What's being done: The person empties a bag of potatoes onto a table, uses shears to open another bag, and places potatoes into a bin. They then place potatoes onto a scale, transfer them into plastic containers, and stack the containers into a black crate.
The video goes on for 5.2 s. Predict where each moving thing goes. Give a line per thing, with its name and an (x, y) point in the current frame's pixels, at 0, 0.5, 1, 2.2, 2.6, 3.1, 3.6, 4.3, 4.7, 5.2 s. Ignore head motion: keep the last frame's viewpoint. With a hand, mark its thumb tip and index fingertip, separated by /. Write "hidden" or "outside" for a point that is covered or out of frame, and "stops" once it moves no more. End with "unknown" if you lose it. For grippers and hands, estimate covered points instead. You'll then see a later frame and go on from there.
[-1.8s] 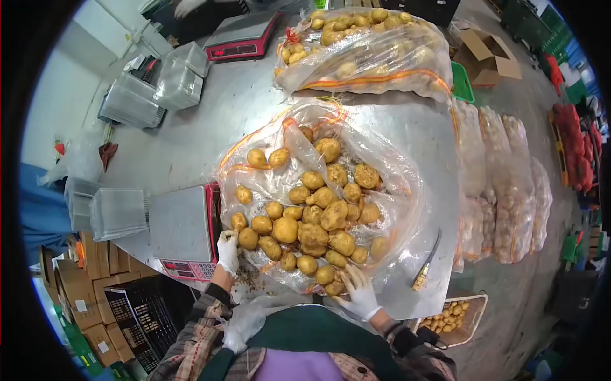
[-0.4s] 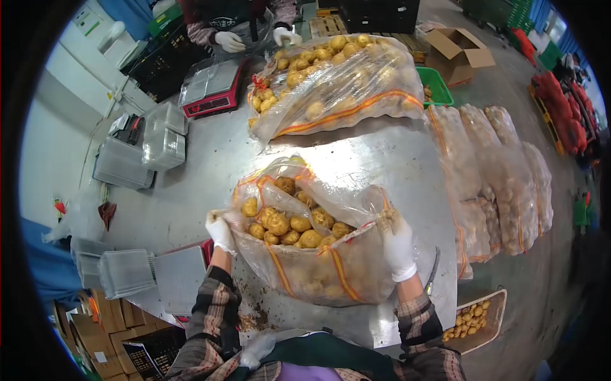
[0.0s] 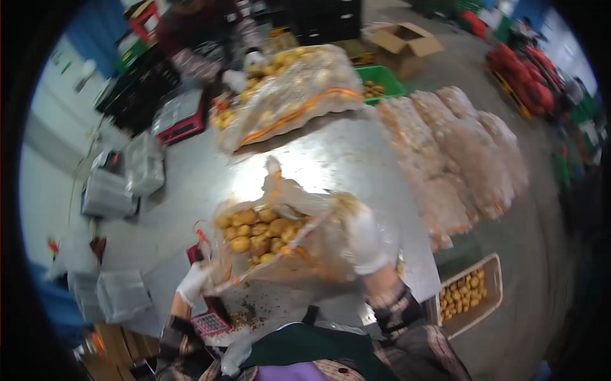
opened, partly filled clear potato sack: (282, 238) (295, 338) outside (486, 293) (489, 291) (510, 308) (509, 307) (521, 327) outside hidden
left hand: (219, 267)/(225, 265) (178, 299)/(191, 298) outside (475, 321)/(465, 309) (471, 305)/(468, 301) (526, 314)/(524, 320) (516, 297)/(515, 290) (524, 339)/(523, 339) (517, 368)/(518, 365) outside
right hand: (331, 210)/(333, 200) (409, 336)/(409, 318) unknown

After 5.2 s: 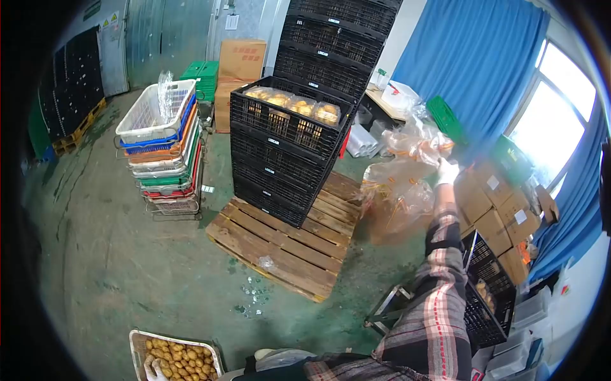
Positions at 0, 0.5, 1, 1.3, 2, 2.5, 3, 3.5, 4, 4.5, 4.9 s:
opened, partly filled clear potato sack: (406, 167) (394, 194) hidden hidden hidden hidden hidden hidden hidden hidden hidden
left hand: (155, 363)/(153, 356) outside/(159, 379) outside outside unknown
right hand: (443, 157)/(445, 157) (251, 290)/(250, 290) (228, 334)/(229, 333) (183, 364)/(185, 363) outside unknown

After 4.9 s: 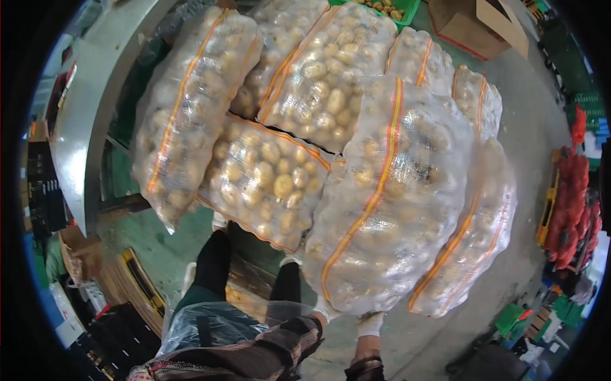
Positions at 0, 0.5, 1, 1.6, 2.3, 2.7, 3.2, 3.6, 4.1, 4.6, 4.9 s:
full mesh potato sack with orange stripes: (390, 200) (385, 201) (241, 213) (208, 146) (242, 132) (233, 166) (241, 151) (237, 175) (220, 181) (56, 137) (82, 106)
left hand: (323, 283)/(344, 281) (330, 291)/(341, 297) (177, 279)/(183, 292) (104, 138)/(110, 129) (176, 217)/(186, 222) (290, 222)/(298, 223) (281, 214)/(290, 212) (270, 222)/(279, 218) (173, 252)/(194, 228) unknown
right hand: (385, 305)/(371, 301) (356, 307)/(340, 306) (195, 300)/(187, 303) (274, 218)/(261, 205) (376, 133)/(377, 135) (376, 128)/(378, 132) (375, 121)/(363, 128) (377, 185)/(365, 185) (562, 147)/(413, 118) unknown

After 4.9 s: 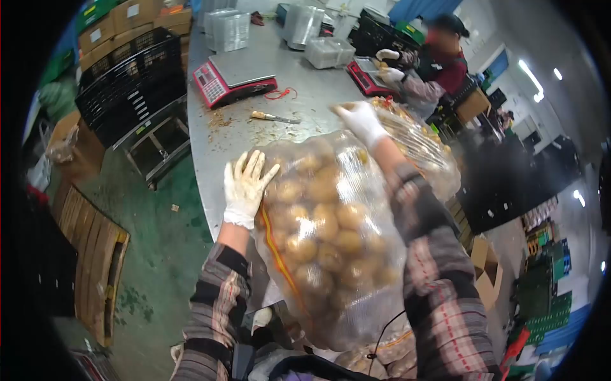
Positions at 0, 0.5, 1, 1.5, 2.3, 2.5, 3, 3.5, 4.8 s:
full mesh potato sack with orange stripes: (329, 233) (341, 231) (331, 220) (333, 226) (352, 222) (333, 229) (299, 143) (297, 148) (274, 115)
curved knife with wooden handle: (273, 118) (273, 118) (273, 118) (273, 118) (273, 118) (273, 118) (273, 118) (259, 121) (176, 123)
left hand: (235, 163)/(253, 151) (313, 181)/(316, 164) (314, 172)/(320, 154) (350, 155)/(357, 144) (367, 153)/(375, 148) (382, 146)/(387, 145) (282, 102)/(286, 99) (262, 121)/(266, 122) (221, 87)/(244, 64)

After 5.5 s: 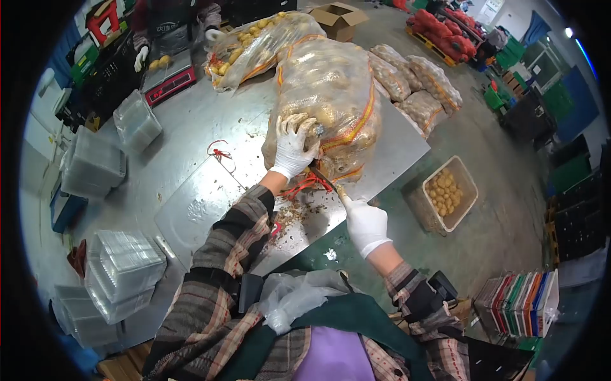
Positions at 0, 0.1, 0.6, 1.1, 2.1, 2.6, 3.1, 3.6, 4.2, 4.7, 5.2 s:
full mesh potato sack with orange stripes: (325, 107) (325, 107) (324, 110) (323, 120) (311, 113) (291, 115) (319, 106) stops
curved knife with wooden handle: (330, 185) (333, 184) (331, 193) (389, 190) (377, 162) (370, 148) (420, 298) (438, 272) (457, 277) (477, 287) (471, 247)
large yellow potato: hidden hidden hidden (355, 258) (355, 258) (355, 258) (355, 258) (355, 258) (355, 258) (351, 263) (381, 251)
round yellow potato: hidden hidden hidden hidden hidden (335, 186) (323, 189) (323, 183) stops
left hand: (317, 144)/(313, 120) (318, 146)/(314, 121) (319, 150)/(315, 127) (301, 173)/(275, 161) (266, 147)/(247, 139) (238, 126)/(221, 121) (328, 198)/(337, 187) (340, 194)/(345, 175) (378, 242)/(371, 234) (383, 242)/(375, 233) (410, 207)/(415, 207)
right hand: (354, 210)/(344, 196) (354, 208)/(345, 196) (343, 215)/(338, 209) (377, 197)/(376, 196) (357, 149)/(350, 151) (360, 151)/(355, 151) (421, 300)/(414, 298) (430, 277)/(428, 276) (452, 285)/(453, 288) (474, 296)/(474, 298) (468, 254)/(468, 256)

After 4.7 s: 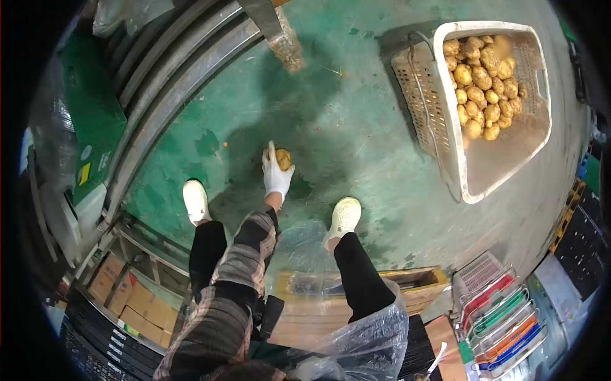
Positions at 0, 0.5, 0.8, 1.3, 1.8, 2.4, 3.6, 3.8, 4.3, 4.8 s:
curved knife with wooden handle: (435, 362) (477, 345) hidden hidden hidden hidden hidden hidden hidden hidden
large yellow potato: (282, 159) (291, 181) (166, 205) (70, 150) hidden hidden hidden hidden hidden hidden
left hand: (293, 165)/(272, 141) (98, 280)/(129, 294) unknown
right hand: (418, 376)/(416, 374) (451, 361)/(450, 362) unknown

